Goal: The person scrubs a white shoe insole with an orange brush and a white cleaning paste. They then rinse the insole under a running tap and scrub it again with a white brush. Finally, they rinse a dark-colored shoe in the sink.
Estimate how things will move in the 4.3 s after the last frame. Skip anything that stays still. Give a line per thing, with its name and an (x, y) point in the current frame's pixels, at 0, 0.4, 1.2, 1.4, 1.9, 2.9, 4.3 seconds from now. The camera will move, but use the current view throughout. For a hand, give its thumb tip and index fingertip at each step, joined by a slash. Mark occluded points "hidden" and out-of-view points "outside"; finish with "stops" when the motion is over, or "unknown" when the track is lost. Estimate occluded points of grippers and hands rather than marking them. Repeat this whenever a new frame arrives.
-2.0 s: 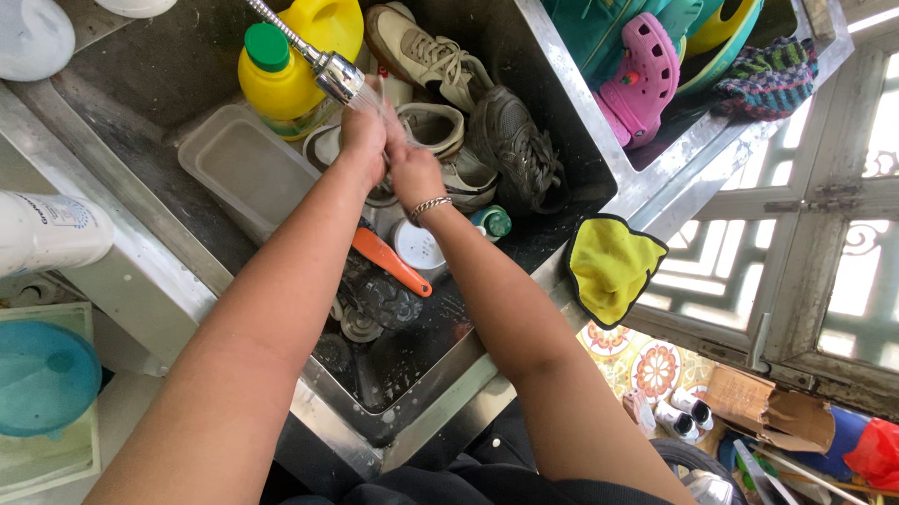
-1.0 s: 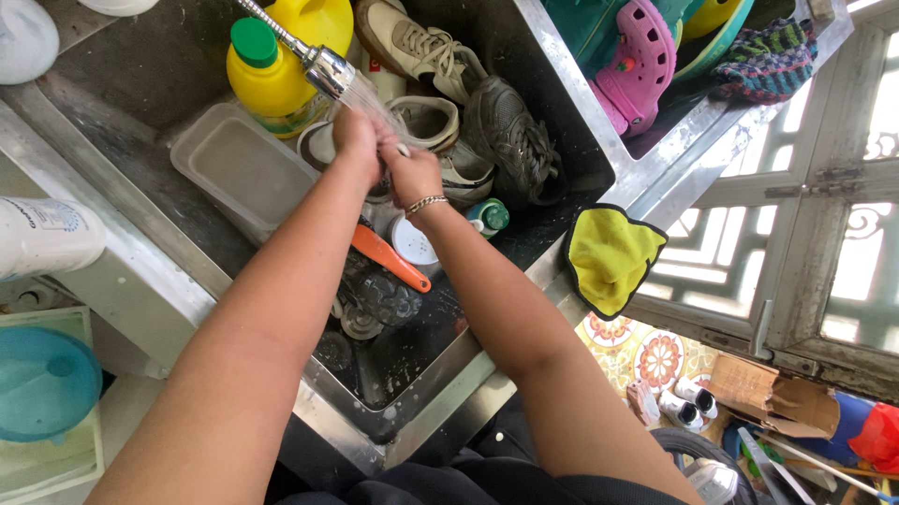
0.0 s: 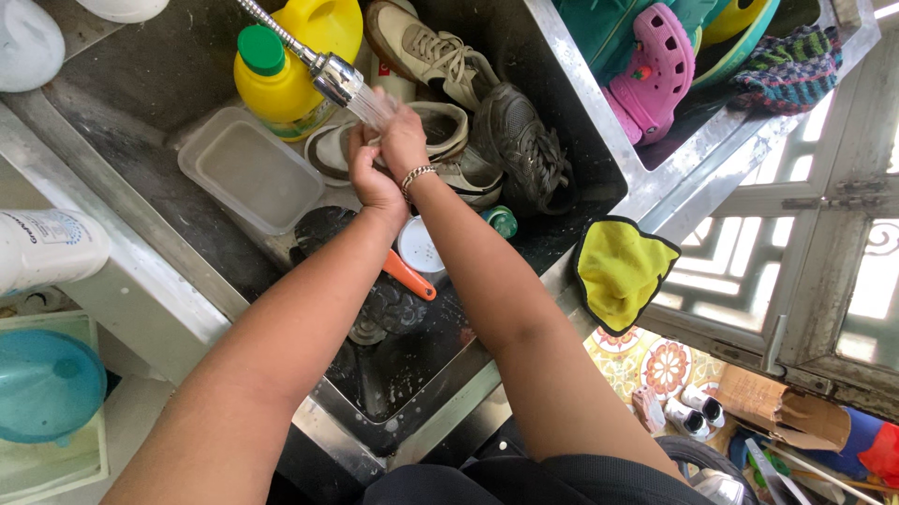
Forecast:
white shoe insole: (374, 136) (387, 117) (388, 107) (388, 104) (389, 98) (383, 113) (389, 170)
left hand: (375, 144)/(374, 115) (354, 112)/(377, 96) (396, 93)/(401, 94) (388, 83)/(399, 95) (356, 92)/(364, 85) (367, 105)/(392, 106) (375, 108)/(384, 113)
right hand: (380, 98)/(372, 103) (372, 118)/(386, 86) (408, 91)/(389, 78) (411, 91)/(387, 86) (382, 97)/(372, 78) (388, 86)/(376, 110) (381, 172)/(403, 152)

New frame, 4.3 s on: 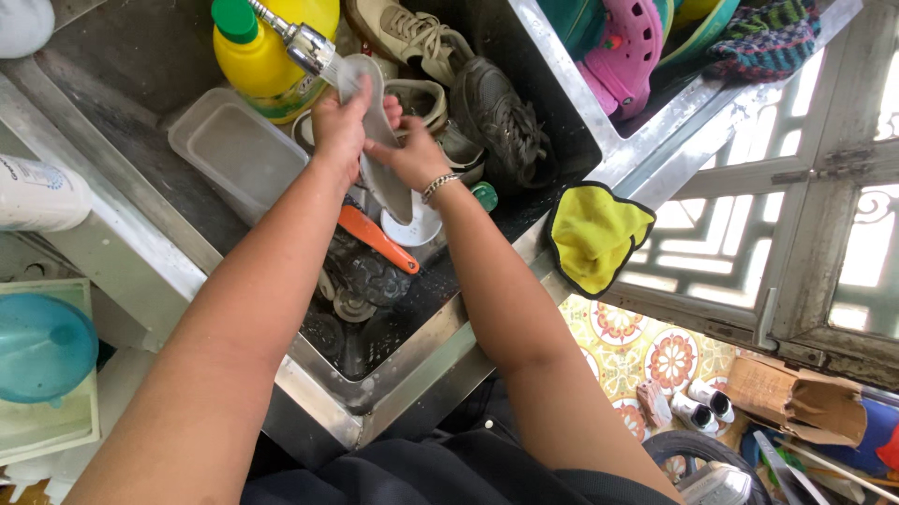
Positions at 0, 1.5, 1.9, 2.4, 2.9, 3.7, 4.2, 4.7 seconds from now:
white shoe insole: (377, 143) (440, 152) (464, 155) (439, 192) (423, 200) (422, 160) (424, 155) (431, 165)
dark gray sneaker: (365, 267) (339, 249) (370, 297) (356, 207) (355, 161) (374, 98) (390, 81) (376, 139)
left hand: (361, 81)/(371, 87) (424, 288)/(338, 233) (379, 322)/(330, 267) (307, 276)/(328, 197) (321, 195)/(328, 156) (332, 103)/(339, 89) (363, 109)/(338, 88) (356, 173)/(360, 155)
right hand: (368, 143)/(390, 126) (447, 138)/(466, 140) (498, 128)/(499, 106) (444, 141)/(466, 113) (379, 136)/(391, 133) (398, 102)/(415, 77) (407, 99)/(426, 68) (452, 137)/(435, 92)

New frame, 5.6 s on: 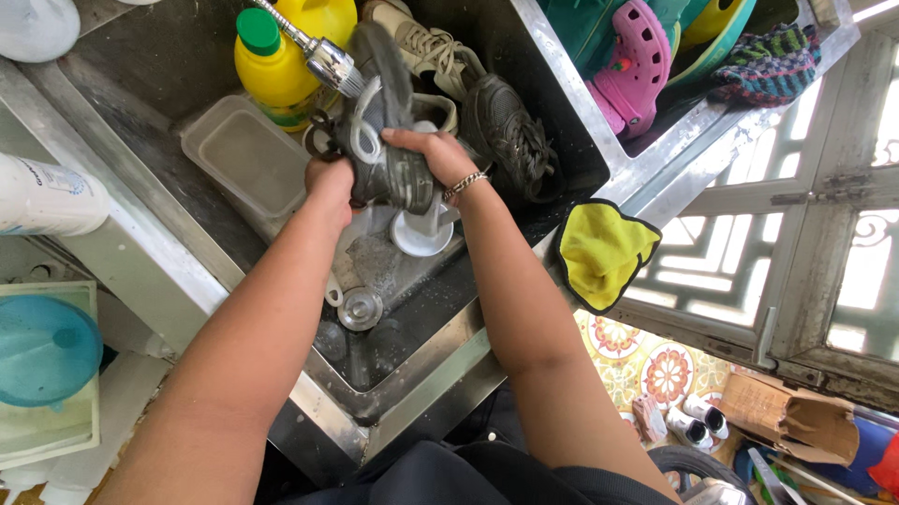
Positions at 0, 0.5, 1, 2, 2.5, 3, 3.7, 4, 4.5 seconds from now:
white shoe insole: (426, 196) (434, 185) (425, 156) (521, 102) (507, 141) (435, 211) (412, 178) (423, 159) (414, 166)
dark gray sneaker: (379, 123) (412, 92) (400, 94) (427, 100) (425, 96) (422, 89) (413, 98) stops
left hand: (357, 152)/(356, 152) (363, 100)/(379, 95) (355, 90)/(369, 87) (416, 162)/(441, 144) (413, 140)/(422, 135) (414, 129)/(412, 126) stops
right hand: (390, 135)/(387, 147) (416, 104)/(409, 108) (409, 102)/(407, 113) (568, 87)/(536, 67) (500, 136)/(515, 110) (422, 191)/(429, 182) (387, 214)/(417, 179) (412, 178)/(416, 183) (393, 177)/(417, 147)

